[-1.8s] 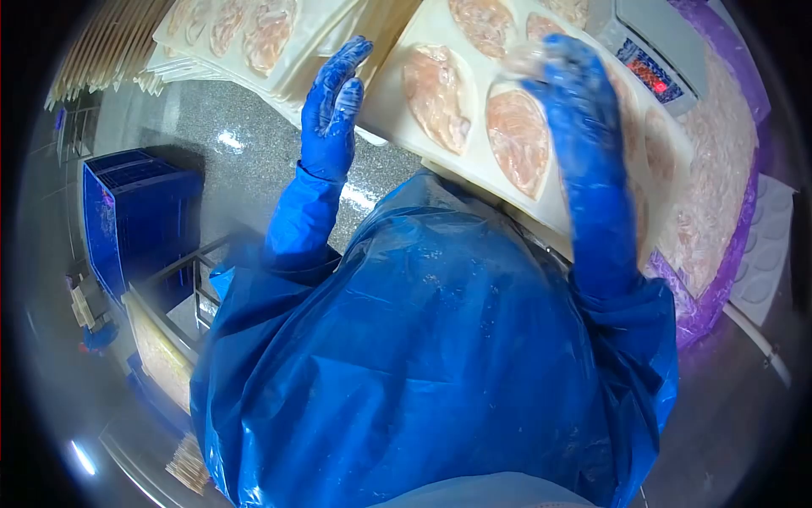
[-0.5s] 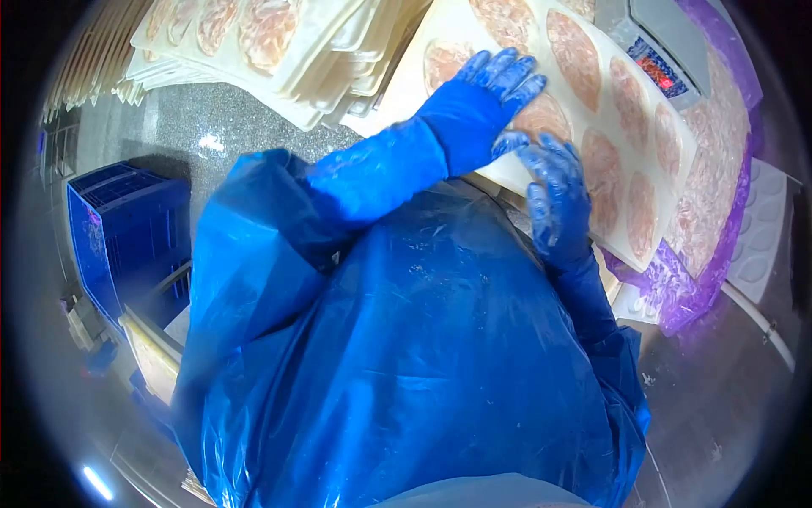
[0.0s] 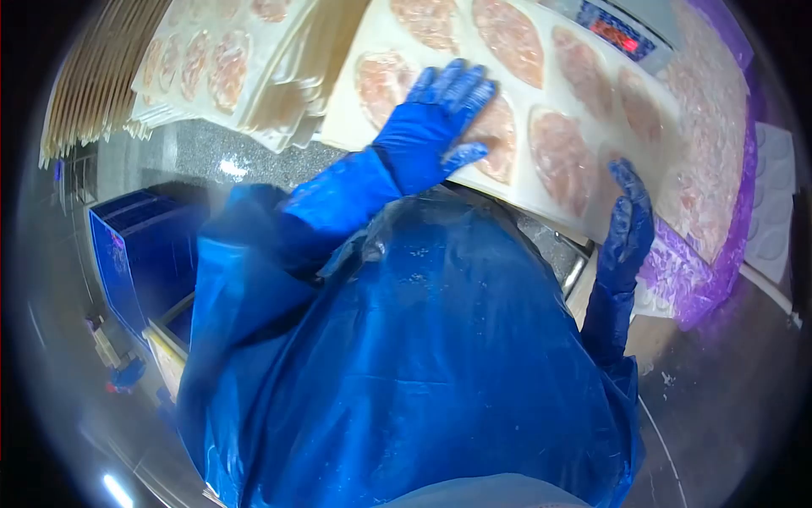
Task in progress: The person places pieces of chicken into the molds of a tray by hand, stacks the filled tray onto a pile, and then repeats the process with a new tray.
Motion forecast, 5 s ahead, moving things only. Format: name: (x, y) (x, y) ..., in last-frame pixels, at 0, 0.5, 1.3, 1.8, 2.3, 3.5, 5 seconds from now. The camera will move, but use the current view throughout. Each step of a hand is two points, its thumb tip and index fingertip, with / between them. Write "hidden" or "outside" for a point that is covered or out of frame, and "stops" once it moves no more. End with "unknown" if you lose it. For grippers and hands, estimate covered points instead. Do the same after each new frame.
white plastic mold tray: (527, 102) (527, 102) (527, 102) (527, 102) (527, 102) (521, 106) (679, 62)
left hand: (481, 144)/(489, 82) (519, 139)/(531, 80) (564, 183)/(577, 124) (396, 107)/(383, 64) (459, 118)/(457, 61) (322, 82)/(334, 67) outside
right hand: (626, 198)/(621, 170) (681, 224)/(680, 209) (659, 183)/(660, 174) (628, 114)/(619, 92) (502, 64)/(488, 27) (663, 201)/(652, 182) (728, 114)/(720, 103)

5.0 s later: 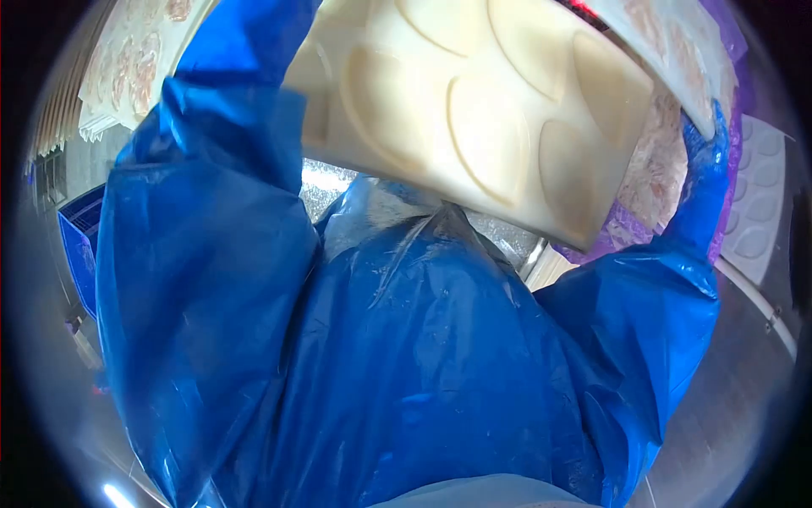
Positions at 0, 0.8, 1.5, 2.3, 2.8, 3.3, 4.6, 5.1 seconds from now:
white plastic mold tray: (660, 38) (439, 54) (477, 64) (476, 61) (492, 72) outside (136, 32) (136, 32)
left hand: outside (221, 126)/(234, 98) (226, 126)/(239, 95) (224, 126)/(243, 94) (244, 136)/(265, 115) (51, 186)/(53, 163) (627, 126)/(654, 131) (688, 157)/(703, 138)
right hand: (715, 104)/(706, 92) (658, 201)/(653, 203) (591, 40)/(578, 27) (572, 167)/(558, 151) (627, 220)/(638, 210) (351, 20)/outside (646, 179)/(672, 164) (698, 212)/(700, 199)

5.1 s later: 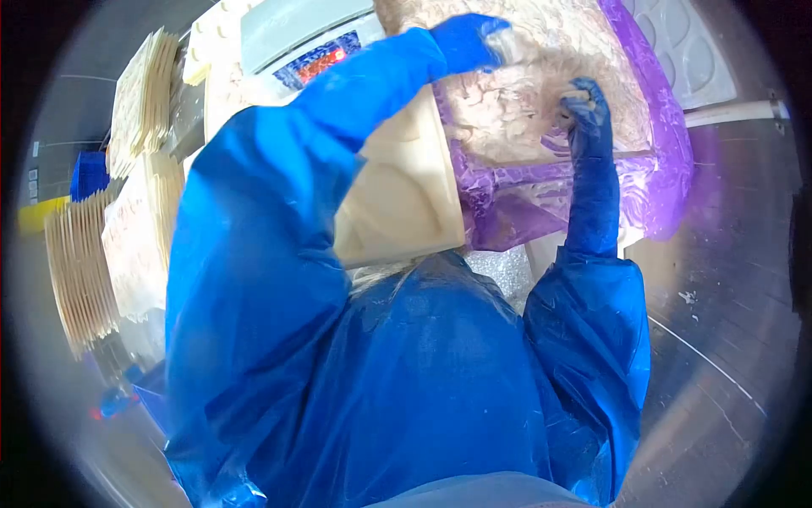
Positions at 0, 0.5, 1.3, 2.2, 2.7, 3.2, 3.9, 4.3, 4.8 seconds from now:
handful of raw chicken: (514, 47) (249, 227) (208, 261) stops
raw chicken piece: hidden hidden hidden (237, 207) (226, 176) (222, 179) (205, 177) (227, 173) (202, 180)
left hand: (499, 65)/(506, 31) (248, 223)/(248, 200) (351, 208)/(343, 173) (222, 239)/(220, 227) (204, 200)/(204, 189) (211, 183)/(208, 173) (248, 156)/(220, 134) (214, 138)/(193, 121) (244, 160)/(223, 141)
right hand: (569, 96)/(565, 82) (329, 182)/(317, 163) (361, 199)/(366, 182) (220, 215)/(218, 206) (197, 144)/(192, 136) (225, 227)/(200, 230) (306, 203)/(304, 192) (340, 201)/(336, 188) (347, 196)/(341, 180)

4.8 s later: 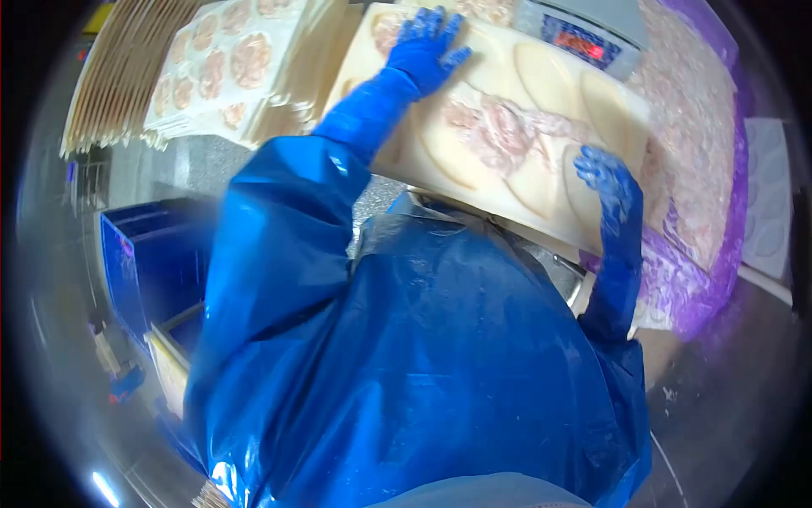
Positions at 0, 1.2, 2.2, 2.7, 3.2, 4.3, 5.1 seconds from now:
raw chicken piece: (558, 126) (620, 126) (609, 123) (606, 107) (598, 100) (611, 118) (611, 118)
raw chicken piece: hidden hidden hidden hidden hidden (571, 82) (533, 78)
left hand: (458, 51)/(451, 19) (599, 128)/(611, 118) (602, 81)/(605, 77) (584, 161)/(614, 135) (515, 42)/(527, 31) (565, 80)/(568, 66) (526, 63)/(529, 62)
right hand: (603, 173)/(589, 153) (701, 115)/(693, 96) (637, 102)/(643, 98) (620, 149)/(631, 120) (603, 122)/(622, 91) (585, 67)/(574, 50) (545, 79)/(545, 70)

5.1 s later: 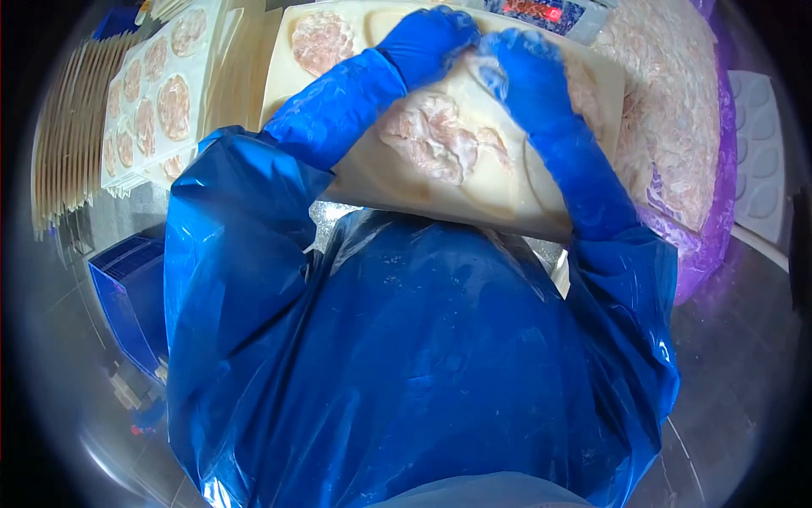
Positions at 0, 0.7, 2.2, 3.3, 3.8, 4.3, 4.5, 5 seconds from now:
raw chicken piece: hidden hidden (441, 142) (396, 35) (389, 44) (398, 56) (399, 61) (368, 37)
left hand: (468, 42)/(472, 39) (447, 71)/(476, 53) (440, 149)/(451, 121) (375, 65)/(400, 43) (383, 79)/(410, 58) (368, 70)/(384, 35) (380, 66)/(383, 28) (348, 80)/(335, 34)
right hand: (491, 60)/(489, 50) (524, 86)/(510, 65) (454, 166)/(464, 148) (439, 76)/(430, 44) (430, 104)/(417, 79) (419, 70)/(406, 40) (407, 48)/(388, 16) (369, 44)/outside

